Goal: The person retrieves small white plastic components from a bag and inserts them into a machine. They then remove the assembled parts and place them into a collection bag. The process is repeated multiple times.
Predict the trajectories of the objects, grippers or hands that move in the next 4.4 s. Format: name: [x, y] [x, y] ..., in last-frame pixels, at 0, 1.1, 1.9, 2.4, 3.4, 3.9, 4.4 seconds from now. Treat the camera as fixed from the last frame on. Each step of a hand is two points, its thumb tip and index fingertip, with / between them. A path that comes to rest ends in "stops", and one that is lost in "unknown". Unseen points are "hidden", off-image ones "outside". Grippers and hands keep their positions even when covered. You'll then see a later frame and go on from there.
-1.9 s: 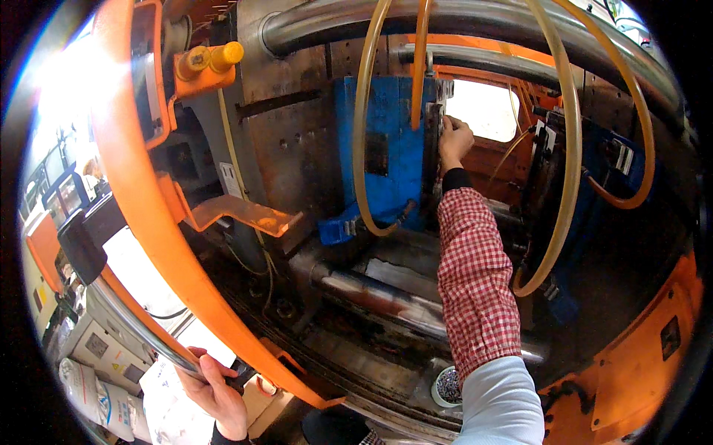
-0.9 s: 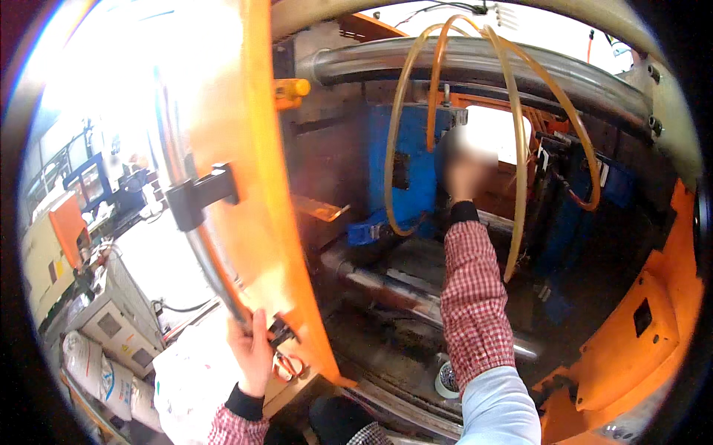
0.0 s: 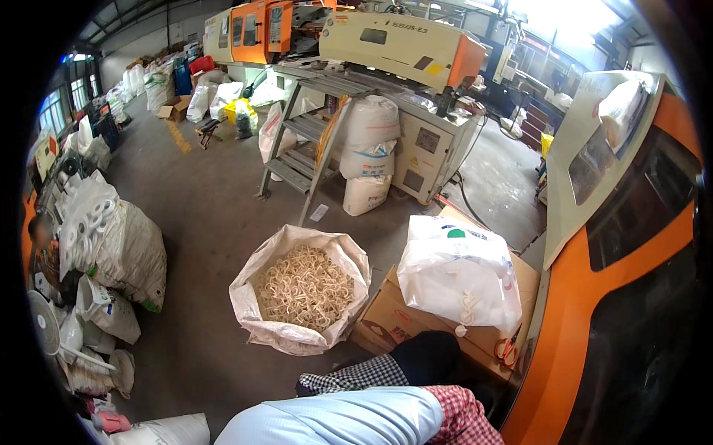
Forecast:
orange sliding machine door with window and handle: [635, 350] [608, 413] stops
white plastic sprue with round molded parts: [466, 311] [466, 311] [432, 327] [413, 324] [406, 301] [414, 305] [411, 312]
right hand: [452, 391]/[453, 395] [481, 330]/[486, 328] [463, 325]/[454, 318] [424, 365]/[428, 359] [441, 341]/[461, 328] [421, 349]/[444, 325] [424, 354]/[440, 326]

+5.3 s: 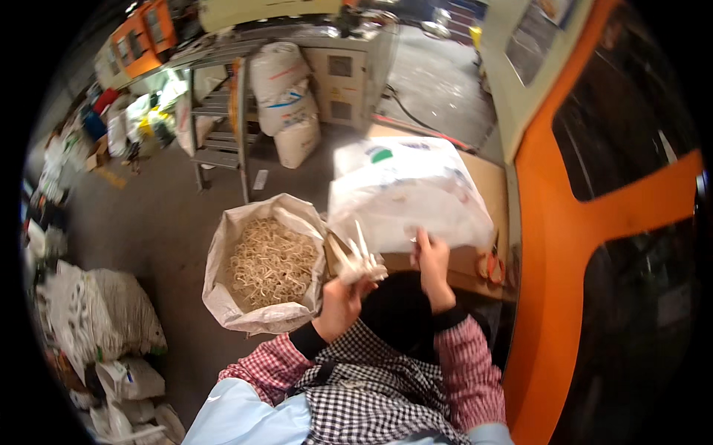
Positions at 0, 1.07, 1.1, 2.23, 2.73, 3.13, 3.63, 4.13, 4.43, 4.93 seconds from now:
white plastic sprue with round molded parts: [356, 260] [382, 276] [385, 291] [396, 267] [376, 280] [362, 267] [354, 254] [373, 277] [373, 273] [396, 308]
left hand: [366, 274]/[374, 270] [371, 285]/[376, 282] [371, 286]/[377, 280] [374, 287]/[377, 281] [365, 274]/[380, 273] [362, 276]/[361, 264] [360, 254]/[362, 247] [373, 281]/[379, 284] [370, 278]/[376, 280] [371, 310]/[374, 301]
right hand: [421, 232]/[416, 244] [390, 289]/[392, 284] [391, 282]/[391, 282] [396, 270]/[400, 248] [381, 293]/[387, 272] [396, 267]/[402, 281] [383, 271]/[376, 261] [389, 301]/[378, 295] [389, 298]/[382, 283] [392, 283]/[395, 299]

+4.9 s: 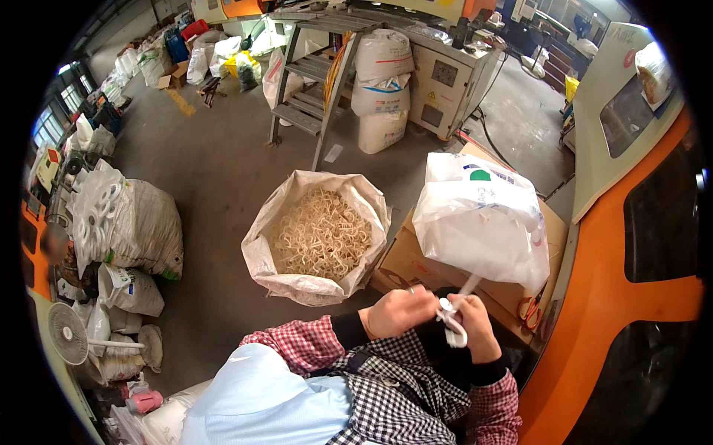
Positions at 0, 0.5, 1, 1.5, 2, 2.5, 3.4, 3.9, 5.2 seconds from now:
orange sliding machine door with window and handle: [624, 373] [624, 373] [624, 373] [624, 373] [624, 373] [624, 373] hidden hidden [681, 220]
white plastic sprue with round molded parts: [452, 317] [404, 328] [391, 274] [390, 305] hidden hidden hidden hidden hidden
left hand: [433, 312]/[440, 304] [386, 315]/[397, 306] [393, 279]/[393, 283] [374, 304]/[385, 295] [311, 252]/[300, 242] [492, 397]/[503, 403] outside [617, 372]/[611, 371] [625, 325]/[622, 319]
right hand: [452, 293]/[450, 309] [410, 299]/[402, 311] [411, 302]/[407, 291] [417, 286]/[412, 296] [490, 263]/[486, 257] unknown

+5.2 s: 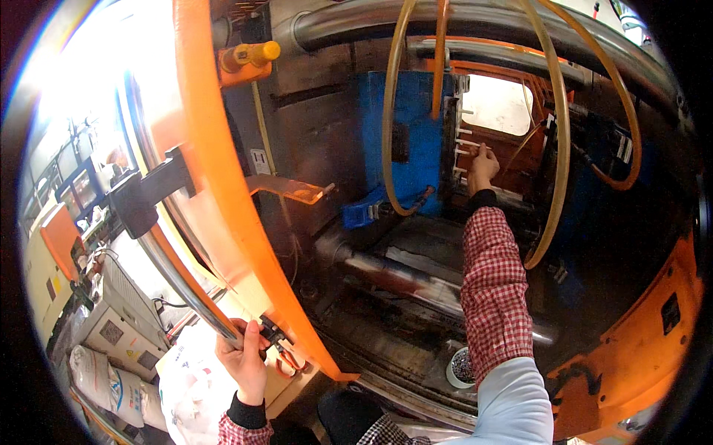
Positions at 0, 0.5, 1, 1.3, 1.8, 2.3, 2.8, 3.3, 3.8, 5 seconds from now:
orange sliding machine door with window and handle: [178, 200] [241, 246] [197, 243] stops
white plastic sprue with round molded parts: [465, 145] [443, 212] [239, 393] [242, 396] [260, 403] stops
bunch of small metal inserts: hidden hidden hidden hidden hidden hidden [465, 359] [454, 360] [447, 354] [391, 360]
left hand: [250, 322]/[246, 324] [258, 328]/[249, 319] [206, 418]/[213, 417] [240, 418]/[243, 417] [457, 368]/[465, 360] [461, 365]/[464, 361] [459, 353]/[466, 353] [454, 355]/[459, 353] [443, 353]/[448, 349] [390, 359]/[393, 358]
right hand: [483, 144]/[479, 148] [483, 226]/[479, 220] [252, 389]/[254, 386] [250, 406]/[248, 397] outside/[362, 440] [397, 444]/[394, 431] [477, 362]/[476, 356] [464, 362]/[464, 355] [455, 357]/[455, 352] [447, 171]/[455, 167]

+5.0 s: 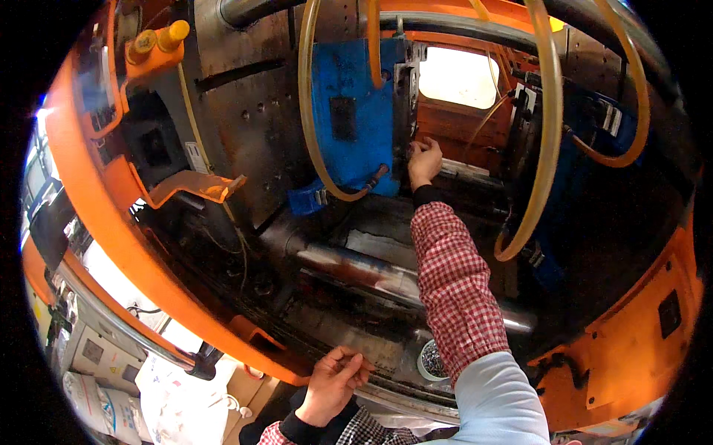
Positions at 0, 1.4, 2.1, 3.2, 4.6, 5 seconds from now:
bunch of small metal inserts: [360, 359] [352, 295] [357, 345] [331, 334] [347, 356] [341, 356]
left hand: [358, 358]/[361, 357] [348, 292]/[363, 299] [351, 348]/[363, 338] [325, 333]/[346, 340] [343, 353]/[364, 356] [338, 356]/[357, 365]
right hand: [417, 144]/[426, 140] [366, 290]/[364, 284] [420, 125]/[423, 126] [344, 319]/[344, 309] [426, 103]/[431, 95] [421, 112]/[437, 93]

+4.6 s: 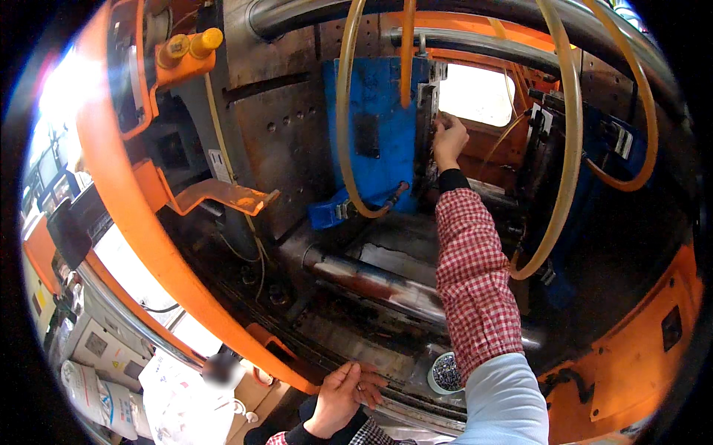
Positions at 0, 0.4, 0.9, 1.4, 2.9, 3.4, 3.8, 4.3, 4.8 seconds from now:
orange sliding machine door with window and handle: [123, 222] [123, 222] [123, 222] [123, 222] [119, 211] [171, 220] [199, 273] [338, 357] [296, 388]
left hand: [354, 365]/[374, 369] [348, 368]/[366, 377] [346, 361]/[376, 378] [297, 411]/[268, 372] [195, 344]/[186, 334] [240, 356]/[236, 355] outside outside outside
right hand: [440, 122]/[445, 114] [435, 131]/[450, 113] [363, 368]/[357, 355] [421, 216]/[415, 212] [434, 116]/[431, 101] [327, 425]/[315, 420] outside outside [238, 408]/[232, 394]

